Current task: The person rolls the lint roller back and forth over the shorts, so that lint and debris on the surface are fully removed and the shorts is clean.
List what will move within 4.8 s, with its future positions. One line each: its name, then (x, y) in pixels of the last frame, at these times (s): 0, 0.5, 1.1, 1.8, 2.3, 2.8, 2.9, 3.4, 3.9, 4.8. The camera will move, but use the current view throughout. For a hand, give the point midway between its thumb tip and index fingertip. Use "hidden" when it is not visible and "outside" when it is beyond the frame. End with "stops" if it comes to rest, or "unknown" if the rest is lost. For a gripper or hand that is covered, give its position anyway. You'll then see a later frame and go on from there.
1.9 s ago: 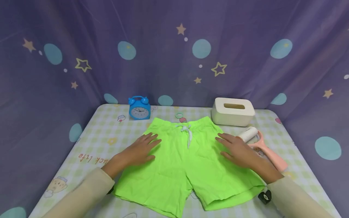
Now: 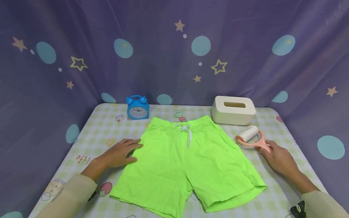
pink-handled lint roller: (258, 142) (249, 134) (205, 131) (174, 127) (160, 130) (159, 130) (159, 130) (160, 130) (169, 130) (187, 130)
right hand: (259, 145) (251, 137) (208, 133) (176, 127) (161, 130) (161, 130) (160, 129) (161, 130) (171, 130) (189, 131)

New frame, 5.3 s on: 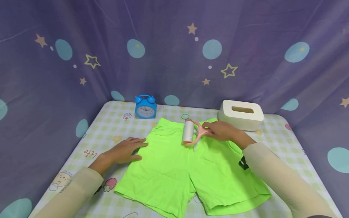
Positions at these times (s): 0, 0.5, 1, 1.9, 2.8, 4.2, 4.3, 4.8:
pink-handled lint roller: (197, 131) (203, 132) (206, 133) (222, 134) (231, 136) (236, 138) (236, 138) (232, 137)
right hand: (199, 132) (204, 133) (208, 133) (223, 135) (234, 137) (238, 138) stops

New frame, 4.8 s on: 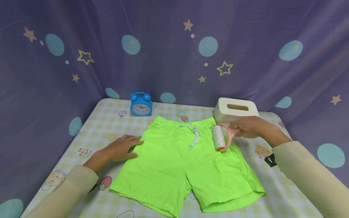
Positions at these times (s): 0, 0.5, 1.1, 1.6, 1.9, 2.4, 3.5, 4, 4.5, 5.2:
pink-handled lint roller: (227, 134) (212, 137) (211, 137) (207, 138) (206, 138) (202, 139) (194, 137) (192, 138) (191, 135) (188, 140)
right hand: (232, 135) (218, 135) (213, 136) (209, 138) (208, 138) (204, 139) (198, 137) (195, 137) (192, 134) (190, 141)

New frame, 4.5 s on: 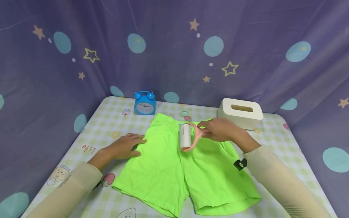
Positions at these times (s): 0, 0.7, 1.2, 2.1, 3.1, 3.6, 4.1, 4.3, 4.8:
pink-handled lint roller: (194, 135) (191, 140) (187, 140) (170, 141) (159, 142) (161, 144) (167, 145) (169, 145) (181, 149)
right hand: (196, 134) (194, 141) (190, 141) (173, 143) (161, 142) (165, 145) (170, 147) (173, 148) (184, 153)

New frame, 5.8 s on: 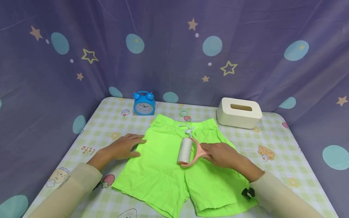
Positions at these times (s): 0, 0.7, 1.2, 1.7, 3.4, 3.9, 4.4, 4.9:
pink-handled lint roller: (195, 151) (206, 153) (216, 156) (227, 157) (239, 162) (228, 162) (210, 162) (196, 164)
right hand: (199, 155) (208, 156) (218, 156) (230, 158) (239, 161) (230, 160) (213, 162) (199, 165)

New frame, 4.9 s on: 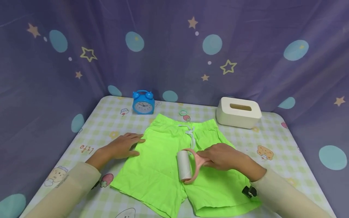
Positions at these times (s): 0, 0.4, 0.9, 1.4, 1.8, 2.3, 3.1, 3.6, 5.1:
pink-handled lint roller: (195, 163) (180, 166) (170, 167) (160, 168) (153, 169) (147, 170) (149, 170) (156, 171) (192, 176)
right hand: (198, 164) (186, 167) (176, 168) (165, 169) (158, 170) (151, 170) (153, 172) (160, 173) (193, 176)

